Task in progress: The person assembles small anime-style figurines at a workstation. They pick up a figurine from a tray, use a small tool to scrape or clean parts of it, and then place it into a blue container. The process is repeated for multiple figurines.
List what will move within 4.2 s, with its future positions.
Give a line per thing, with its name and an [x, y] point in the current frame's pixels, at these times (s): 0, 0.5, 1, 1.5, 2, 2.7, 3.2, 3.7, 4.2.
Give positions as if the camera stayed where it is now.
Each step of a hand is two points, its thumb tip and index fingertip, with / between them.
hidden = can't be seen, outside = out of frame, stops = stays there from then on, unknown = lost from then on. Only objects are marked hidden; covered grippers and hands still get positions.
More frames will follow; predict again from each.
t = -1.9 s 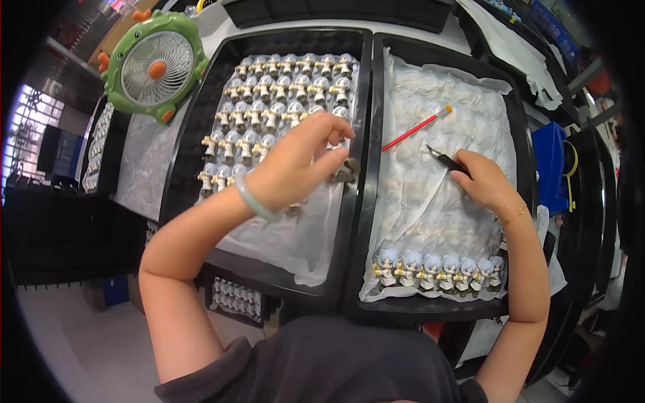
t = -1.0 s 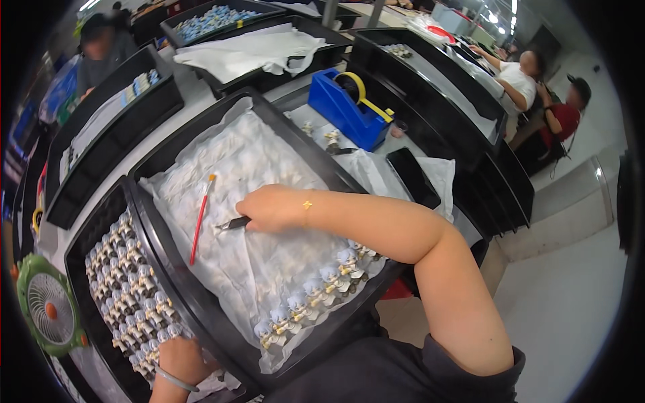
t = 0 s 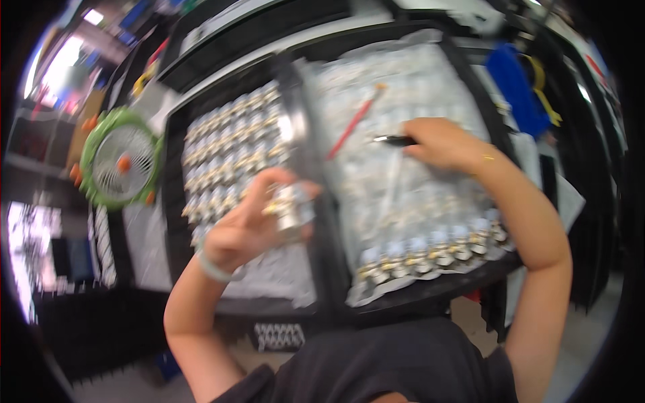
black craft knife: [399, 141] [406, 140] [407, 140] [407, 139] [405, 139] [408, 101] [407, 89] [398, 143] [401, 149]
white-haired anime figurine: [290, 210] [309, 220] [319, 218] [296, 209] [292, 226] hidden hidden hidden hidden
white-haired anime figurine: hidden hidden hidden hidden hidden [498, 186] [476, 190] [304, 224] [299, 237]
left hand: [264, 244]/[292, 170] [305, 268]/[298, 172] [317, 247]/[314, 184] [275, 240]/[299, 168] [291, 249]/[289, 202] [438, 219]/[456, 196] [466, 188]/[459, 165] [300, 278]/[309, 182] [329, 284]/[308, 206]
right hand: [412, 153]/[416, 143] [419, 151]/[422, 140] [420, 151]/[422, 140] [421, 150]/[423, 140] [418, 149]/[421, 138] [424, 115]/[428, 110] [429, 109]/[429, 107] [412, 153]/[418, 147] [415, 159]/[418, 152]

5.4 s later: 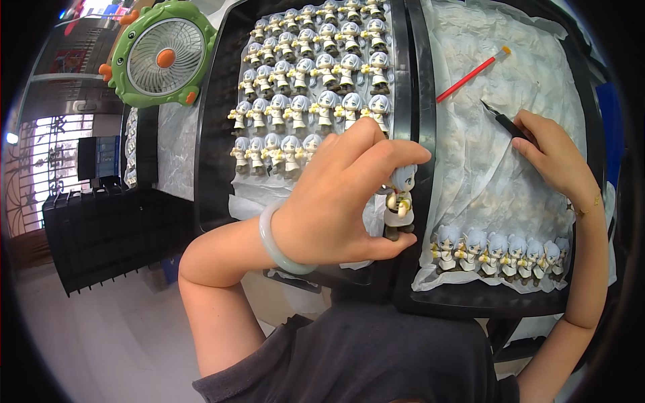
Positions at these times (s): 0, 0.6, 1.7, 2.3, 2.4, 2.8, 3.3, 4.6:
white-haired anime figurine: [400, 199] [399, 216] hidden hidden [247, 192] stops
white-haired anime figurine: [447, 248] [447, 248] [447, 248] [476, 223] [456, 180] [424, 194] [422, 204] [252, 207]
left hand: [396, 235]/[419, 162] [400, 250]/[407, 169] [336, 245]/[359, 214] [472, 208]/[475, 164] [459, 175]/[459, 129] [404, 250]/[456, 144] [407, 240]/[437, 159] [251, 222]/[256, 182]

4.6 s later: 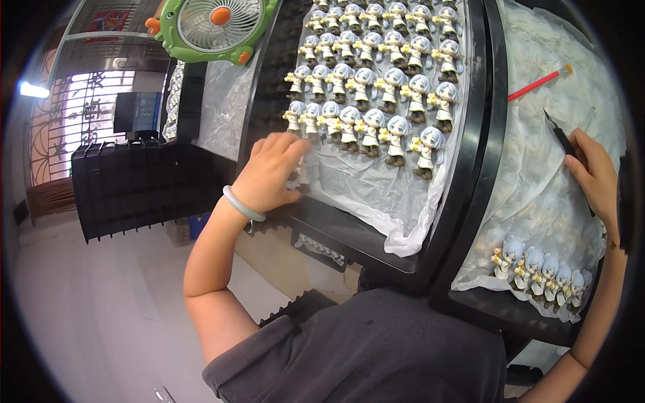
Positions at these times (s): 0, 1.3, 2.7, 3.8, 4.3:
white-haired anime figurine: [507, 259] [462, 170] [325, 177] hidden hidden
white-haired anime figurine: [528, 268] [528, 268] [528, 268] [535, 249] [504, 191]
left hand: [295, 189]/[307, 149] [429, 232]/[497, 106] [313, 196]/[334, 149] [535, 242]/[549, 222] [452, 248]/[541, 135]
right hand: [570, 159]/[575, 151] [564, 161]/[570, 154] [573, 156]/[578, 149] [557, 153]/[564, 145] [564, 161]/[571, 156]

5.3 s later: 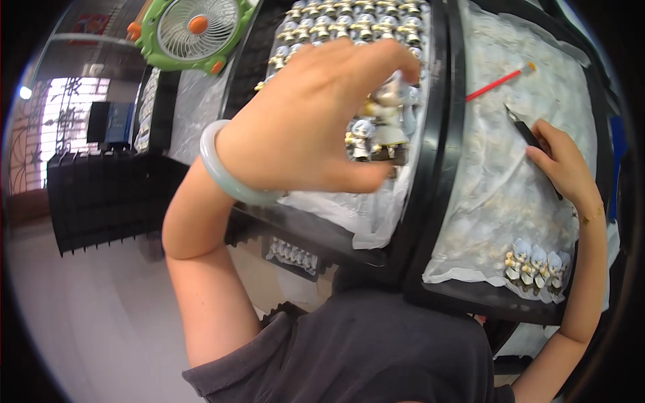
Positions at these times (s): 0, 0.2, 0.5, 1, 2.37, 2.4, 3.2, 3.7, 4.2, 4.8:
black craft knife: [527, 133] [523, 131] [521, 131] [495, 115] [502, 119] [503, 118] [525, 133] stops
white-haired anime figurine: [391, 119] [310, 177] [297, 176] hidden hidden hidden hidden hidden hidden hidden
white-haired anime figurine: [518, 262] [518, 262] [518, 262] [517, 254] [396, 137] [399, 131] [430, 153] [420, 164] [390, 94] [336, 187]
left hand: [374, 160]/[406, 89] [302, 197]/[322, 151] [284, 199]/[305, 156] [506, 257]/[514, 235] [397, 194]/[400, 83] [399, 189]/[393, 76] [410, 180]/[441, 106] [421, 199]/[423, 119] [386, 160]/[383, 73] [318, 208]/[355, 174]
right hand: [533, 152]/[540, 145] [529, 150]/[537, 143] [526, 151]/[533, 142] [501, 141]/[503, 130] [508, 145]/[510, 130] [509, 144]/[509, 128] [529, 152]/[537, 145] stops

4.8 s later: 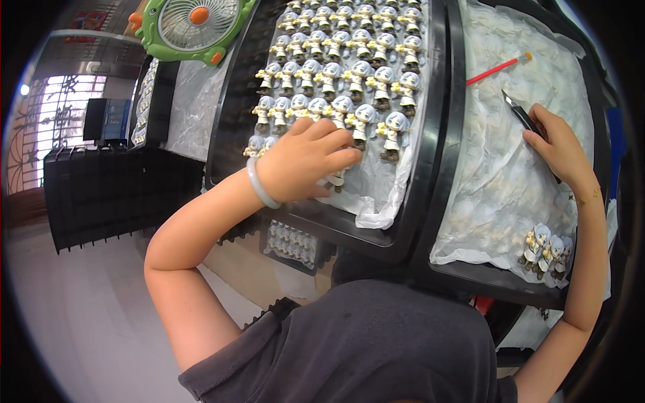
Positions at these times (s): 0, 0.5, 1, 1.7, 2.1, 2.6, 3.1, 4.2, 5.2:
black craft knife: [524, 118] [509, 110] [495, 101] [492, 102] [497, 105] [501, 105] [520, 120] [524, 121] [504, 111]
white-haired anime figurine: [536, 247] [536, 247] [527, 242] [425, 125] [405, 109] [402, 99] [423, 125] [429, 160] [335, 167]
left hand: [320, 193]/[359, 157] [303, 186]/[344, 153] [525, 237]/[531, 211] [409, 155]/[433, 85] [400, 160]/[396, 58] [412, 154]/[390, 49] [421, 199]/[435, 79] [420, 198]/[430, 110] [321, 180]/[343, 156]
right hand: [529, 135]/[537, 130] [514, 132]/[518, 120] [498, 125]/[500, 114] [498, 126]/[500, 115] [500, 127]/[504, 115] [507, 132]/[508, 116] [524, 139]/[531, 131] [530, 140]/[538, 132] [506, 135]/[510, 122]

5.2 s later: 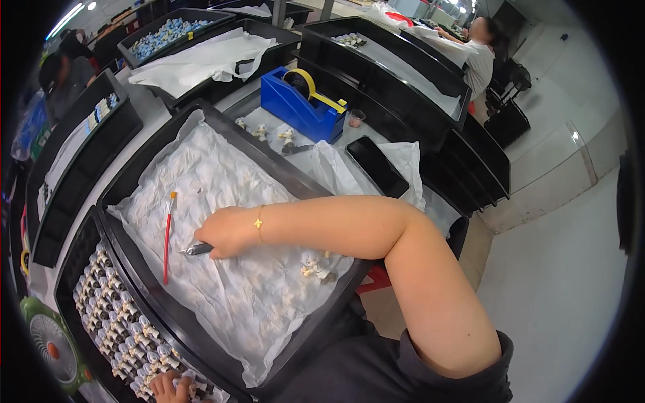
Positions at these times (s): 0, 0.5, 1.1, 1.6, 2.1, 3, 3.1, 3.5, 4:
black craft knife: [200, 248] [197, 250] [188, 242] [189, 245] [200, 240] [206, 230] stops
white-haired anime figurine: [313, 267] [313, 267] [313, 263] [312, 267] [284, 281] [147, 349] [143, 353] [149, 361] [153, 362]
left hand: [200, 397]/[187, 378] [191, 402]/[186, 390] [315, 266]/[306, 240] [314, 269]/[304, 246] [280, 283]/[279, 257] [176, 373]/[126, 327] [179, 376]/[122, 326] [190, 381]/[127, 338] [196, 383]/[128, 342]
right hand: [216, 259]/[211, 244] [215, 259]/[211, 245] [195, 255]/[197, 243] [198, 254]/[202, 244] [206, 252]/[210, 238] [214, 246]/[211, 236] [217, 242]/[218, 231] [220, 239]/[223, 229] [220, 239]/[223, 229]

